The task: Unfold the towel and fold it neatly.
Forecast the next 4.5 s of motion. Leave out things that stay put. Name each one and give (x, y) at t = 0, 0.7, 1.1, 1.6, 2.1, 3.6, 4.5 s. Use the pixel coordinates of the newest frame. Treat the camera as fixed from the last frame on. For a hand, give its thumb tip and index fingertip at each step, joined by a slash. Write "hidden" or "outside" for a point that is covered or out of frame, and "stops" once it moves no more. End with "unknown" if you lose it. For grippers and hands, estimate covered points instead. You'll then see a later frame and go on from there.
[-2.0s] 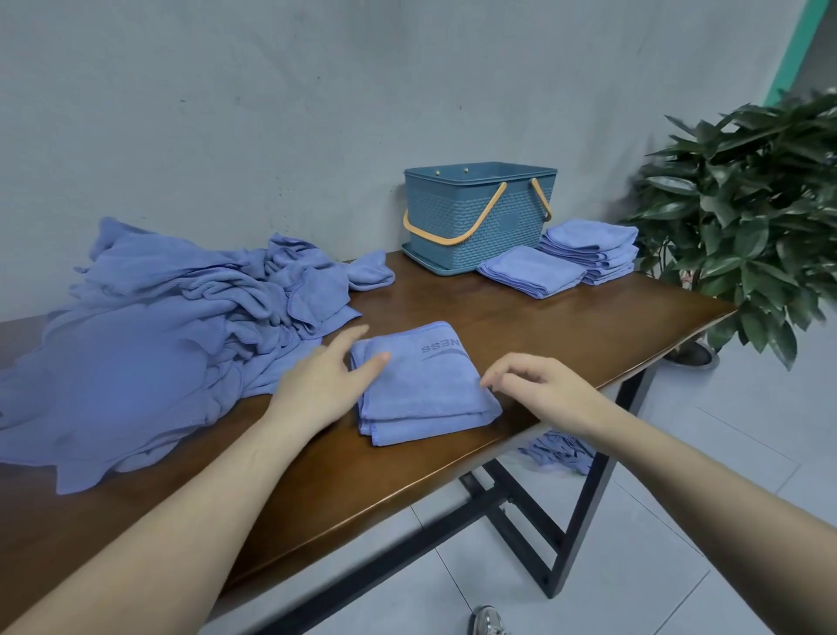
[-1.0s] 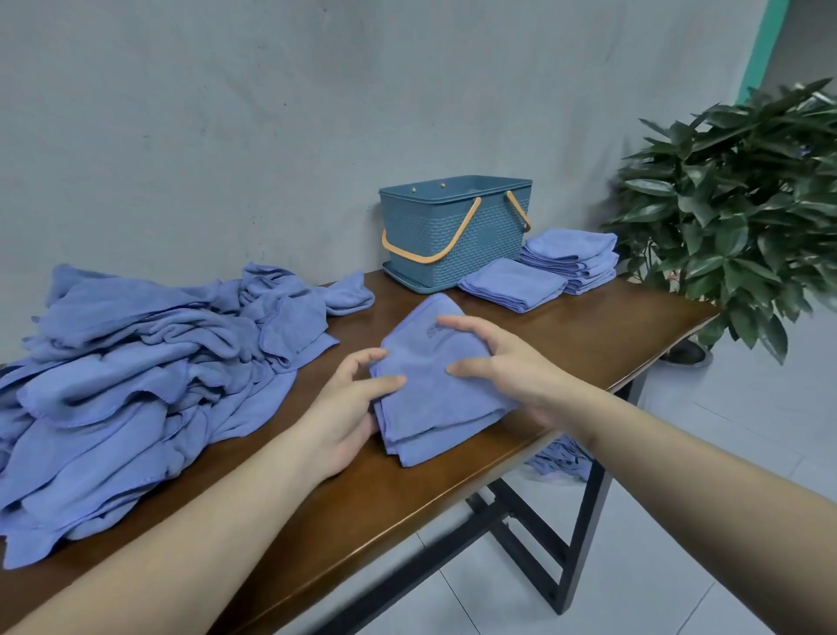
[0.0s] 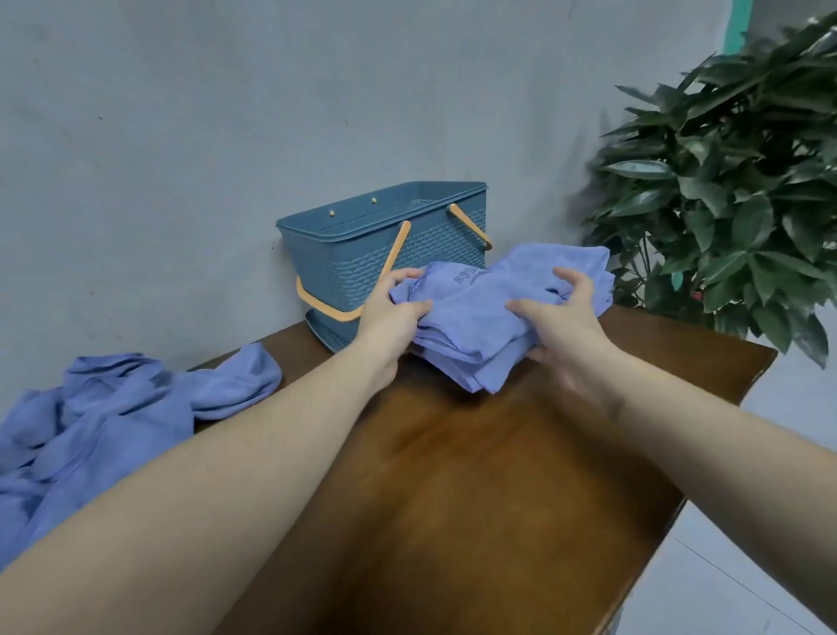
blue towel with printed lettering: (473, 321) (471, 328) (461, 325) (453, 331) stops
blue towel with printed lettering: (137, 426) (137, 426) (137, 426) (137, 426) (137, 426) (273, 475) (349, 433)
left hand: (429, 306)/(428, 277) (423, 329)/(440, 323) (424, 356)/(425, 341) (259, 536)/(269, 508) (123, 563)/(122, 509) (163, 590)/(168, 569) (202, 617)/(170, 485)
right hand: (512, 300)/(552, 269) (512, 321)/(503, 316) (497, 335)/(500, 324) (327, 504)/(301, 463) (177, 527)/(153, 483) (241, 435)/(252, 414) (333, 430)/(355, 374)

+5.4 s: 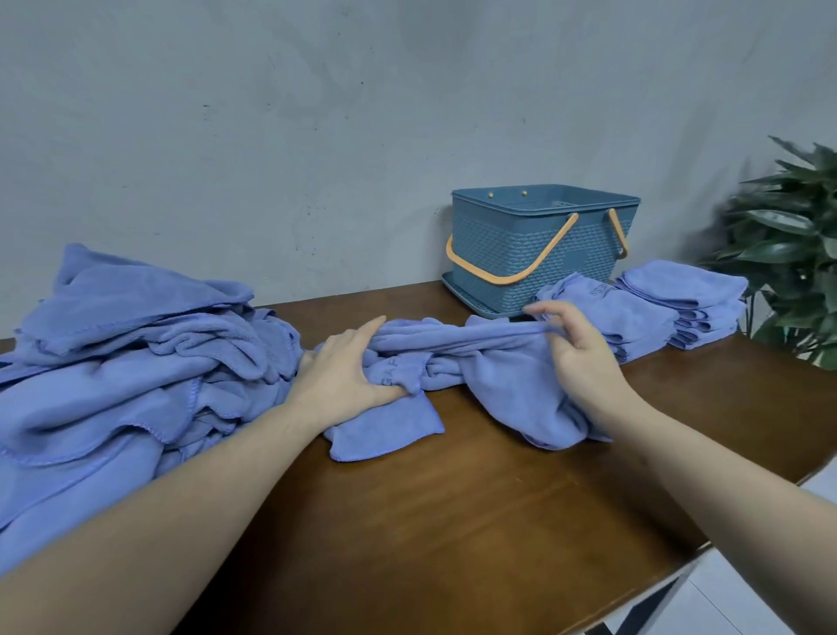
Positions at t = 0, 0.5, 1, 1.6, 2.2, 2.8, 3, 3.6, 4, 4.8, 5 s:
blue towel with printed lettering: (523, 377) (516, 403) (536, 385) (531, 419) (524, 405) (496, 396) (480, 407) (490, 457) (511, 488) (510, 473) (500, 482)
crumpled blue towel: (379, 408) (394, 418) (395, 408) (410, 399) (343, 354) (343, 340) (327, 340) stops
left hand: (411, 384)/(385, 316) (435, 400)/(426, 373) (418, 376)/(411, 355) (464, 380)/(465, 361) (336, 336)/(329, 327) (383, 319)/(369, 342) (425, 321)/(423, 319) (439, 443)/(431, 442) (436, 471)/(409, 471) (423, 407)/(415, 386) (430, 391)/(409, 359)
right hand: (554, 338)/(525, 313) (443, 355)/(413, 343) (557, 305)/(531, 309) (488, 401)/(464, 353) (505, 363)/(487, 357) (480, 349)/(466, 343) (461, 357)/(463, 326) (517, 426)/(517, 406) (547, 420)/(547, 414) (487, 331)/(493, 340) (461, 346)/(469, 350)

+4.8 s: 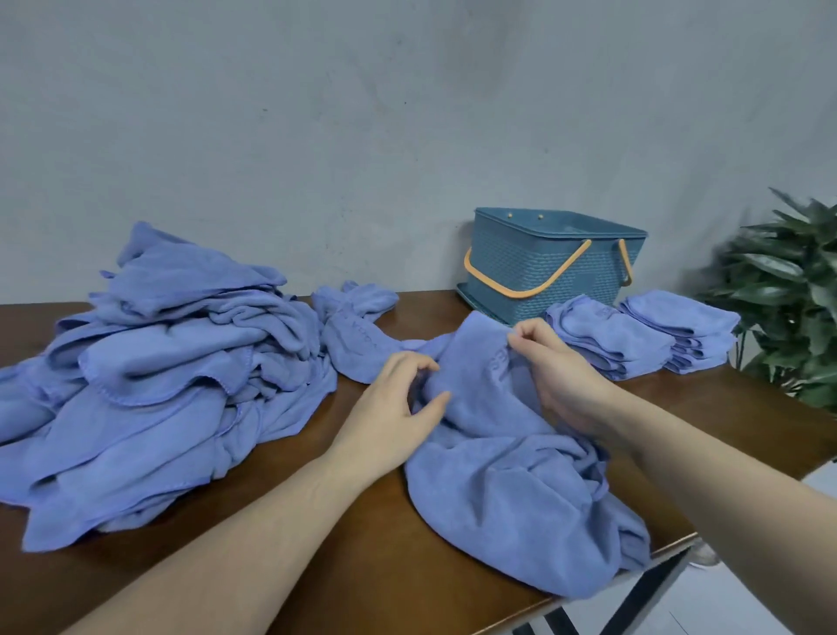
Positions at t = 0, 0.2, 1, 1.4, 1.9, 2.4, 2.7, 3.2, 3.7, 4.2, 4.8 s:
blue towel with printed lettering: (517, 465) (508, 469) (500, 480) (489, 478) (502, 454) (504, 471) (503, 456) (504, 437) (497, 431) (507, 411) (522, 402)
left hand: (447, 396)/(441, 378) (458, 380)/(438, 352) (415, 397)/(426, 332) (402, 391)/(419, 329) (407, 375)/(396, 302) (439, 322)/(405, 280) (464, 365)/(443, 305) (438, 281)/(440, 247) (433, 271)/(436, 253) (482, 283)/(475, 283) (478, 343)/(477, 322)
right hand: (507, 335)/(512, 344) (487, 345)/(494, 349) (436, 381)/(456, 380) (421, 386)/(422, 383) (445, 353)/(458, 341) (443, 379)/(455, 376) (522, 304)/(535, 317) (500, 297)/(518, 297) (513, 313)/(518, 304) (530, 281)/(515, 279) (586, 267)/(582, 237)

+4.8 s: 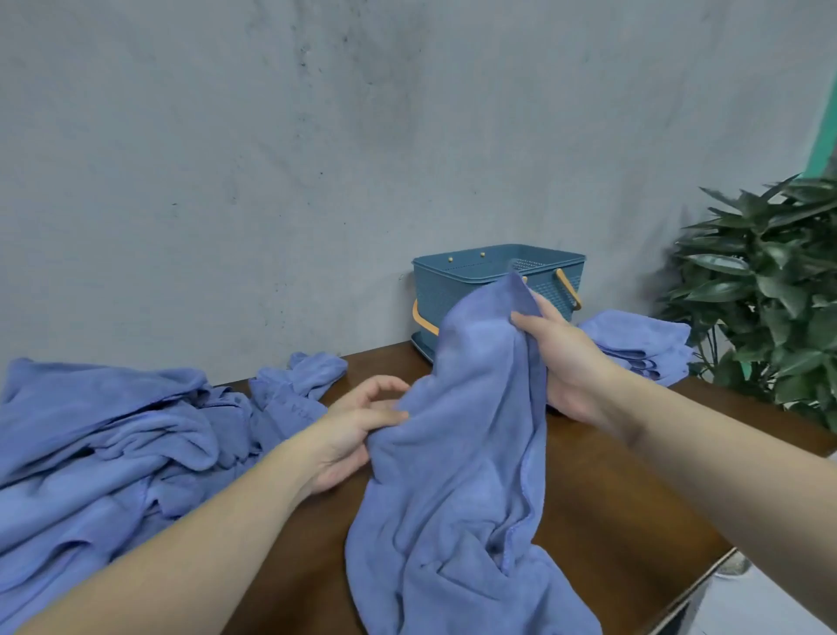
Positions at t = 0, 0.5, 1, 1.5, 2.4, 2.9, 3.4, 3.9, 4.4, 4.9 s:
blue towel with printed lettering: (464, 478) (433, 488) (437, 506) (429, 510) (420, 514) (417, 510) (421, 526) (392, 527) (391, 532) (423, 539)
left hand: (412, 418)/(408, 394) (321, 374)/(341, 363) (383, 418)/(389, 416) outside/(463, 593) (415, 565)/(443, 541) (457, 619)/(461, 578) outside/(446, 603) outside/(466, 538) (427, 599)/(452, 615) (289, 471)/(290, 478)
right hand: (508, 319)/(501, 287) (519, 348)/(505, 299) (470, 421)/(453, 408) (482, 578)/(471, 533) (508, 520)/(486, 535) (507, 549)/(511, 502) (521, 509)/(542, 560) (493, 542)/(494, 490) (494, 575)/(471, 559) (567, 512)/(568, 516)

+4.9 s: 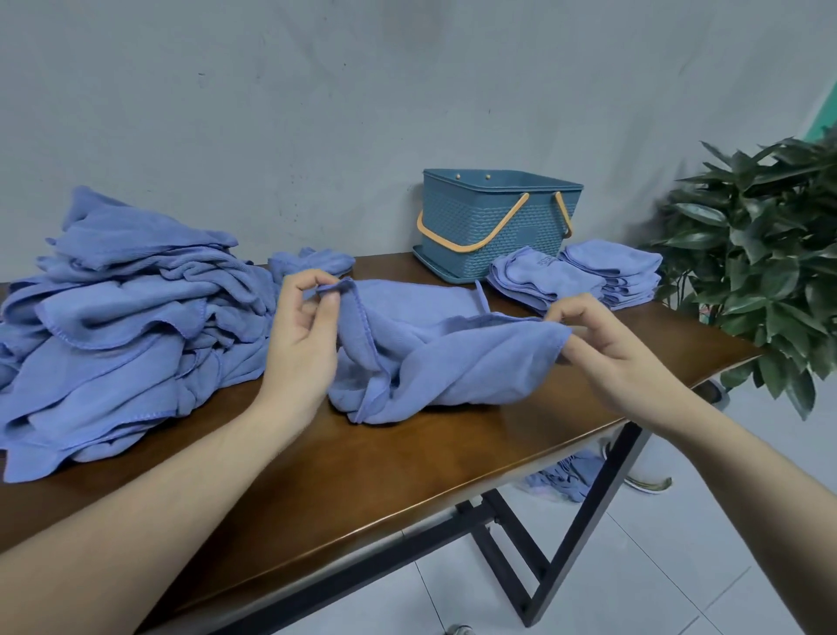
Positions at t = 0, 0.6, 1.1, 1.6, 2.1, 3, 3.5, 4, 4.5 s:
blue towel with printed lettering: (432, 354) (434, 380) (433, 383) (466, 351) (466, 360) (438, 341) (423, 365) (430, 336) (431, 332)
left hand: (331, 293)/(342, 281) (339, 306)/(354, 304) (341, 335)/(363, 302) (333, 294)/(345, 274) (308, 227)/(301, 243) (347, 235)/(344, 244) (356, 278)/(359, 277) (366, 312)/(366, 297) (346, 372)/(368, 357)
right hand: (542, 334)/(544, 336) (527, 385)/(526, 389) (476, 395)/(488, 394) (592, 283)/(584, 284) (617, 264)/(622, 262) (513, 247)/(513, 253) (484, 289)/(482, 281) (500, 323)/(505, 301) (532, 369)/(521, 358)

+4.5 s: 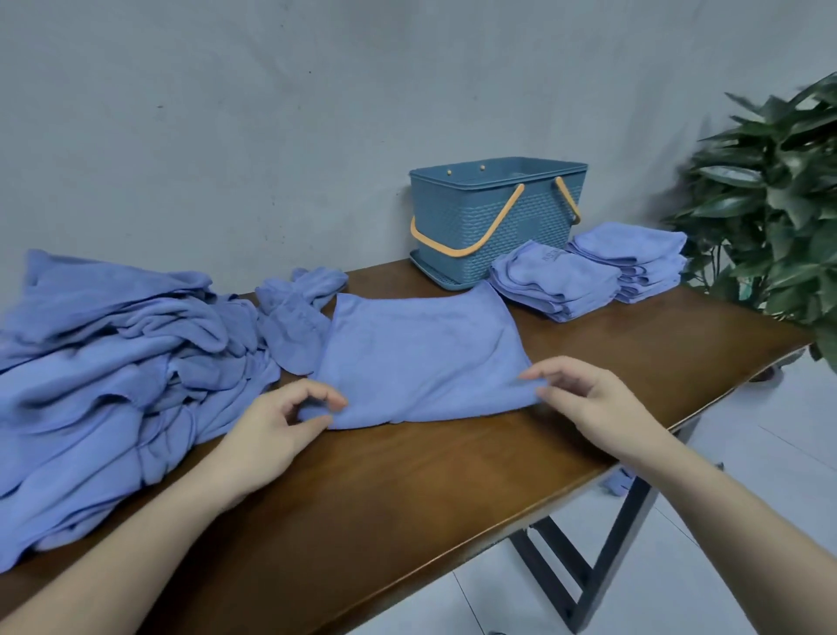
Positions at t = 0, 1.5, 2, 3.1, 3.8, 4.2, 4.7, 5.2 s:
blue towel with printed lettering: (418, 360) (454, 418) (448, 433) (435, 406) (437, 419) (436, 422) (436, 423) (403, 423)
left hand: (329, 415)/(347, 400) (307, 410)/(333, 434) (288, 441)/(331, 464) (326, 359)/(341, 364) (361, 445)/(378, 423) (340, 474)/(358, 434) (341, 471)/(360, 439) (342, 440)/(353, 396)
right hand: (537, 392)/(521, 382) (622, 459)/(601, 463) (632, 485)/(597, 474) (551, 356)/(527, 336) (544, 480)/(540, 455) (572, 482)/(576, 471) (594, 415)/(576, 418) (463, 411)/(450, 371)

